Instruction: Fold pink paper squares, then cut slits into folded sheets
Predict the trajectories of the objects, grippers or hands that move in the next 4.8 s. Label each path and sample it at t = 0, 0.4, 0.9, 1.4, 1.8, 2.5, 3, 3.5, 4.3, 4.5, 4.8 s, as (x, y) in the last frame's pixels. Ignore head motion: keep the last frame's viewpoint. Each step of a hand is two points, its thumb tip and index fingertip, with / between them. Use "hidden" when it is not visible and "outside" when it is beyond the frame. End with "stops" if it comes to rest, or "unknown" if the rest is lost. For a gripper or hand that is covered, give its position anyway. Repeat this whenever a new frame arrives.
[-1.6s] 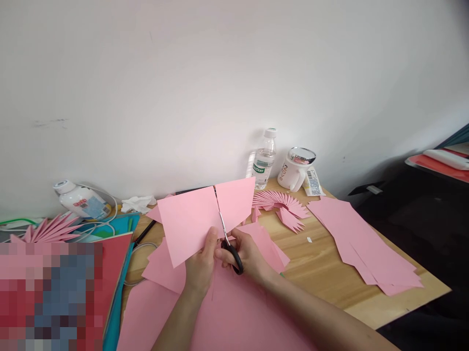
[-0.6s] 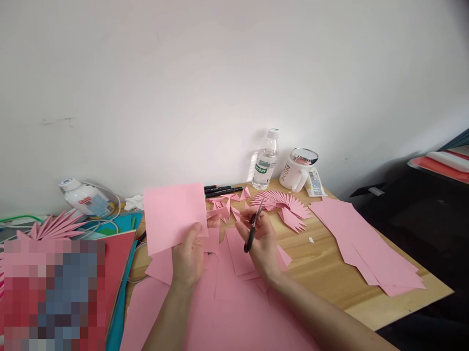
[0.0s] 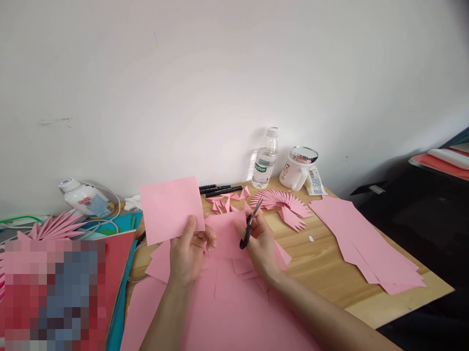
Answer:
black-handled scissors: (250, 223) (257, 223) (246, 225) (239, 241) (238, 233) (238, 234) (238, 232) (269, 216) (254, 218) (260, 218) (252, 218)
pink paper square: (172, 209) (219, 218) (204, 212) (208, 212) (207, 213) (208, 214) (205, 212) (236, 210) (182, 199) (186, 199) (200, 205)
left hand: (198, 217)/(205, 225) (236, 232)/(234, 250) (198, 218)/(199, 221) (200, 219)/(197, 229) (199, 219)/(198, 226) (200, 220)/(196, 231) (197, 217)/(193, 227) (204, 218)/(206, 220) (177, 216)/(175, 222) (183, 215)/(180, 222) (189, 218)/(187, 217)
right hand: (237, 223)/(244, 218) (240, 223)/(245, 220) (236, 225)/(231, 222) (222, 241)/(225, 243) (223, 240)/(228, 242) (222, 241)/(229, 240) (226, 236)/(230, 233) (256, 210)/(260, 208) (246, 220)/(249, 214) (250, 216)/(255, 210) (245, 214)/(241, 214)

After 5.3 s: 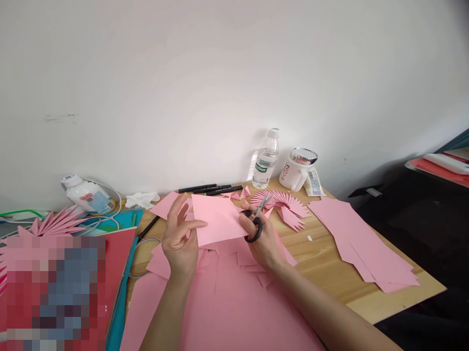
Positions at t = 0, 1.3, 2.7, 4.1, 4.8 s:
black-handled scissors: (256, 216) (255, 215) (242, 237) (241, 234) (256, 217)
left hand: (198, 220)/(211, 225) (206, 219)/(203, 229) (206, 221)/(202, 233) (205, 221)/(202, 228) (195, 216)/(195, 220)
right hand: (242, 217)/(242, 208) (238, 217)/(242, 209) (239, 244)/(230, 237) (237, 245)/(228, 238) (242, 217)/(245, 211)

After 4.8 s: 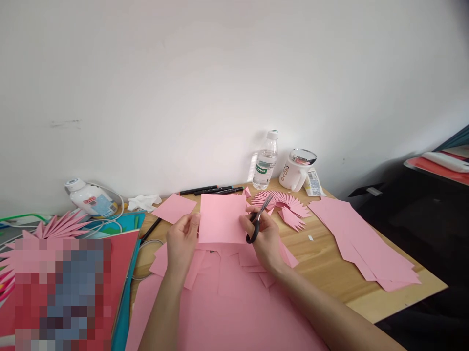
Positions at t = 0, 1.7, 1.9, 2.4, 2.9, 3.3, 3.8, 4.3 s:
black-handled scissors: (257, 217) (263, 212) (260, 211) (266, 214) (255, 222) (227, 255) (225, 255) (228, 251)
pink paper square: (222, 218) hidden hidden hidden (236, 227) (236, 227) (236, 227) hidden
creased pink paper sheet: hidden (223, 229) (223, 242) (226, 228) (202, 211) (184, 209) (190, 213) (195, 219)
left hand: (198, 217)/(197, 222) (206, 228)/(205, 238) (202, 228)/(201, 241) (244, 252)/(240, 239) (208, 214)/(207, 211) (193, 211)/(187, 200) (205, 215)/(194, 208) (208, 217)/(210, 220)
right hand: (243, 218)/(246, 211) (254, 207)/(248, 203) (246, 213)/(246, 206) (251, 213)/(258, 207) (239, 224)/(246, 217) (223, 290)/(212, 260) (222, 286)/(214, 261) (220, 276)/(221, 250)

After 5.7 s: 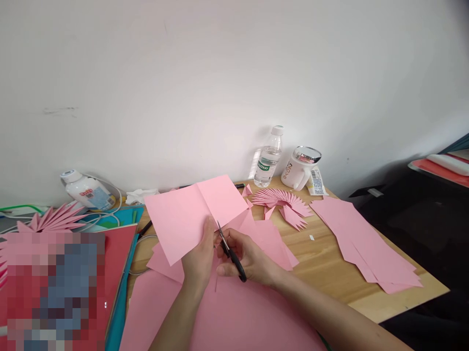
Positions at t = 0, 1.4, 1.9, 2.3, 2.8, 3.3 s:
right hand: (219, 284)/(217, 248) (217, 275)/(221, 252) (217, 271)/(221, 254) (216, 270)/(221, 254) stops

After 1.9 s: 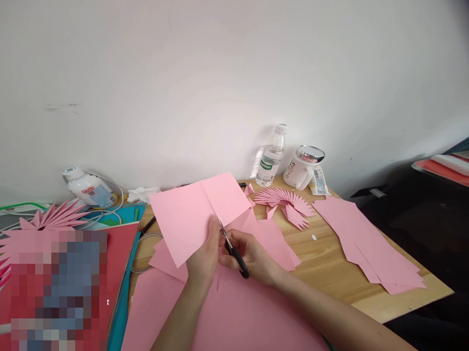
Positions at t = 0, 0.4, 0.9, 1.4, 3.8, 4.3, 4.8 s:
black-handled scissors: (230, 246) (229, 245) (230, 246) (228, 247) (336, 260) (243, 222) (222, 242)
creased pink paper sheet: (199, 215) (198, 215) (200, 215) (199, 215) (177, 207) (176, 206) hidden
stack of pink paper sheets: (366, 244) (366, 244) (366, 244) (366, 244) (335, 283) (335, 270) (335, 270)
left hand: (214, 216)/(210, 218) (214, 217)/(209, 219) (214, 216)/(209, 221) (213, 216)/(207, 218) (201, 208)/(195, 204) (197, 209)/(185, 201) unknown
right hand: (220, 269)/(224, 252) (219, 268)/(224, 252) (218, 268)/(224, 251) (217, 267)/(224, 253) (339, 267)/(341, 258) (243, 231)/(233, 227) (220, 274)/(211, 252)

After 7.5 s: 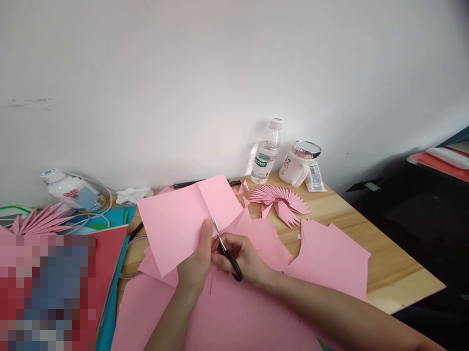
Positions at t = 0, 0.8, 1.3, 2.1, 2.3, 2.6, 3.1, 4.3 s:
black-handled scissors: (224, 249) (223, 248) (226, 245) (225, 244) (225, 244) (225, 244) (224, 245) (259, 212)
creased pink paper sheet: (189, 221) (189, 220) (194, 223) (194, 223) (193, 223) (194, 222) (192, 217) (215, 208)
left hand: (207, 221)/(201, 221) (208, 221)/(204, 225) (214, 222)/(206, 222) (215, 223)/(209, 224) (216, 223)/(208, 222) (214, 221)/(211, 226) (206, 217)/(208, 229) (240, 244)/(227, 222)
right hand: (211, 266)/(214, 256) (211, 265)/(216, 259) (210, 263)/(221, 247) (211, 261)/(223, 248) (211, 261)/(222, 248) (210, 258)/(220, 246) (212, 265)/(216, 250) (246, 207)/(248, 209)

